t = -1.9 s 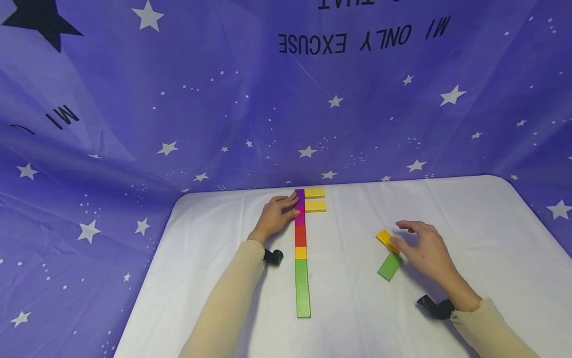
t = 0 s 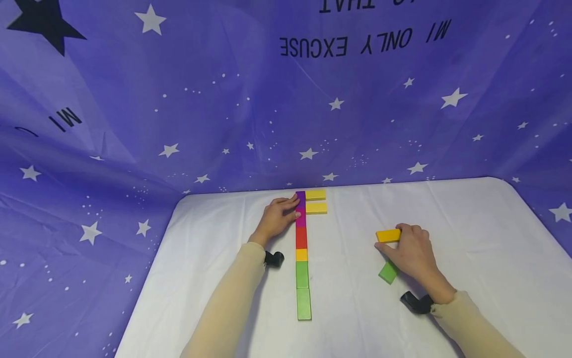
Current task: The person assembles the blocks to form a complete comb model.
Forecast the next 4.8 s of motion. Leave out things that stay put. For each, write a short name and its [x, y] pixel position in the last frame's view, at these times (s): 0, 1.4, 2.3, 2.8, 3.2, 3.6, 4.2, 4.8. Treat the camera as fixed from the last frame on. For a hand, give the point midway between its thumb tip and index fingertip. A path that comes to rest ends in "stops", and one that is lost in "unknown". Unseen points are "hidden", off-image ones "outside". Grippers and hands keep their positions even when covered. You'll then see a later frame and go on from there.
orange-yellow rectangular block: [389, 236] [363, 225] [335, 222] [327, 222] [321, 222] stops
right hand: [389, 238] [362, 227] [334, 223] [326, 223] [318, 225] [320, 222] stops

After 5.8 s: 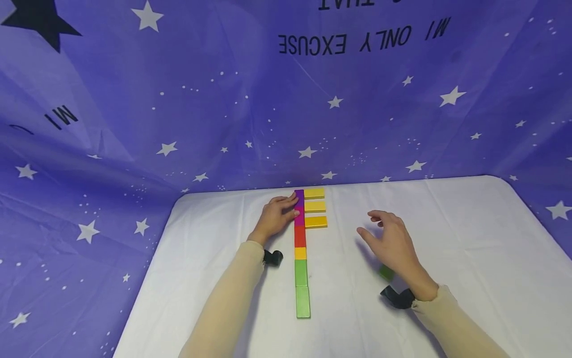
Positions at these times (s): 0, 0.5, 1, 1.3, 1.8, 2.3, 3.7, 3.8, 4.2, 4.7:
green rectangular block: [386, 271] [386, 271] [388, 265] [388, 266] [390, 262] [388, 261] [344, 242] [342, 240] [332, 239] [322, 239]
right hand: [364, 223] [386, 240] [384, 260] [384, 265] [388, 263] [389, 262] [345, 243] [342, 243] [331, 240] [321, 241]

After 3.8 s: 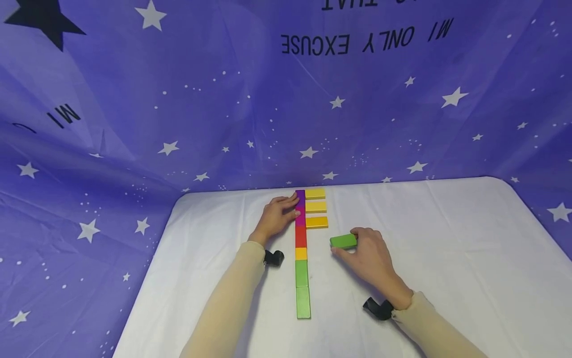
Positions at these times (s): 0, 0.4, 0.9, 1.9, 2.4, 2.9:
green rectangular block: [344, 241] [334, 239] [323, 240] [322, 240] stops
right hand: [343, 243] [332, 240] [322, 241] stops

